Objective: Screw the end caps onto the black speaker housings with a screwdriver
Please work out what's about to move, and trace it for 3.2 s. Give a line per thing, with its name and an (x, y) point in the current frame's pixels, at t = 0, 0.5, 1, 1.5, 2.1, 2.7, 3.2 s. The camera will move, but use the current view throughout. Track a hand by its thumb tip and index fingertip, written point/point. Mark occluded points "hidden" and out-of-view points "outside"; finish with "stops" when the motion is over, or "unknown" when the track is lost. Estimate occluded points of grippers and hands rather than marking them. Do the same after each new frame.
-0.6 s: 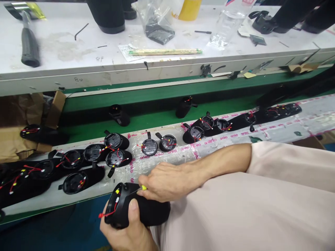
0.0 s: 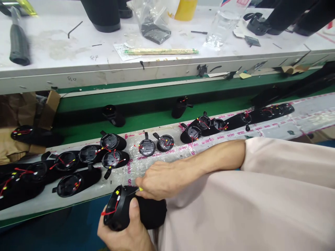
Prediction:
yellow-handled screwdriver: (140, 189) (140, 193) (141, 192) (141, 147) (143, 136) (144, 131) (130, 178)
black speaker housing: (136, 209) (138, 207) (139, 208) (128, 192) (149, 154) (143, 153) (143, 153)
black speaker housing: (147, 147) (147, 147) (147, 147) (145, 150) (147, 138) stops
black speaker housing: (115, 160) (115, 160) (115, 160) (115, 160) (115, 160) (115, 162) (119, 207)
left hand: (133, 196)/(105, 208) (128, 203)/(116, 197) (132, 200)/(114, 200) (137, 183)/(109, 190) (156, 156)/(142, 148) (124, 159)/(99, 165) (95, 217)/(103, 197)
right hand: (137, 197)/(143, 188) (137, 202)/(142, 192) (139, 199)/(143, 190) (145, 159)/(136, 147) (150, 143)/(143, 133) (141, 141)/(141, 129) (124, 196)/(123, 179)

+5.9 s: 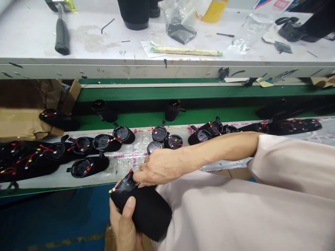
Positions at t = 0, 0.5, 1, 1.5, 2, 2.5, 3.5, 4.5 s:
yellow-handled screwdriver: hidden hidden (143, 163) (145, 179) (146, 177) (146, 180) (150, 143) (131, 124)
black speaker housing: (142, 207) (140, 205) (139, 212) (140, 198) (143, 203) (147, 210) (130, 171) (137, 148)
black speaker housing: (124, 135) (124, 135) (124, 135) (124, 135) (124, 135) (124, 135) (124, 135) (122, 125)
left hand: (132, 192)/(121, 181) (136, 191)/(110, 191) (115, 206)/(123, 187) (122, 193)/(112, 183) unknown
right hand: (139, 188)/(141, 179) (147, 183)/(145, 183) (136, 184)/(139, 171) (139, 207)/(139, 175) (146, 186)/(148, 176) (144, 179)/(146, 173) (144, 154)/(146, 148) (132, 128)/(132, 125)

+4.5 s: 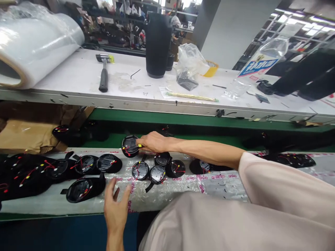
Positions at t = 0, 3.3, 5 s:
yellow-handled screwdriver: (139, 146) hidden (149, 178)
black speaker housing: (131, 146) (144, 246) (146, 238)
left hand: (128, 183)/(115, 177) (125, 229)/(122, 214) (121, 222)/(127, 206)
right hand: (140, 149)/(140, 146) (148, 214)/(150, 204) (146, 195)/(143, 186)

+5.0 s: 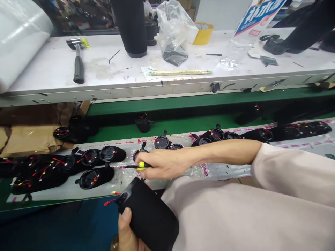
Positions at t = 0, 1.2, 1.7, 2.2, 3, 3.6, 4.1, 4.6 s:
yellow-handled screwdriver: (141, 165) hidden (176, 153) (151, 178) (166, 140) (167, 137) (163, 153) (166, 160)
black speaker housing: (149, 213) (150, 216) (152, 216) (149, 210) (154, 210) (158, 206) (131, 190) (141, 177)
left hand: (124, 203)/(131, 189) (141, 200)/(129, 187) (143, 196)/(127, 188) (131, 198)/(130, 185) (145, 187)/(132, 178) (155, 182)/(141, 175) (135, 183)/(110, 184) (150, 172)/(131, 175)
right hand: (139, 180)/(137, 173) (150, 186)/(152, 182) (154, 177)/(155, 183) (149, 186)/(153, 175) (152, 169)/(150, 172) (157, 164)/(158, 170) (160, 159)/(162, 152) (164, 165)/(167, 160)

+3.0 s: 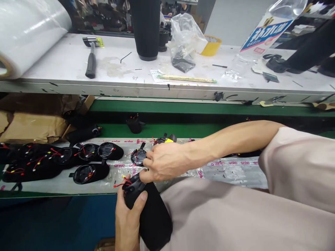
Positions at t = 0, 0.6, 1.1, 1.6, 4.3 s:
yellow-handled screwdriver: (167, 142) (168, 139) (163, 154) (164, 161) (137, 184)
black speaker housing: (148, 211) (152, 207) (126, 189) (137, 177) (135, 207)
left hand: (142, 186)/(128, 176) (152, 182)/(138, 174) (131, 182)/(106, 180) (147, 173)/(127, 174) (118, 202)/(120, 190)
right hand: (150, 168)/(148, 171) (156, 164)/(157, 170) (160, 159)/(161, 153) (162, 166)/(165, 162) (133, 197)/(135, 184)

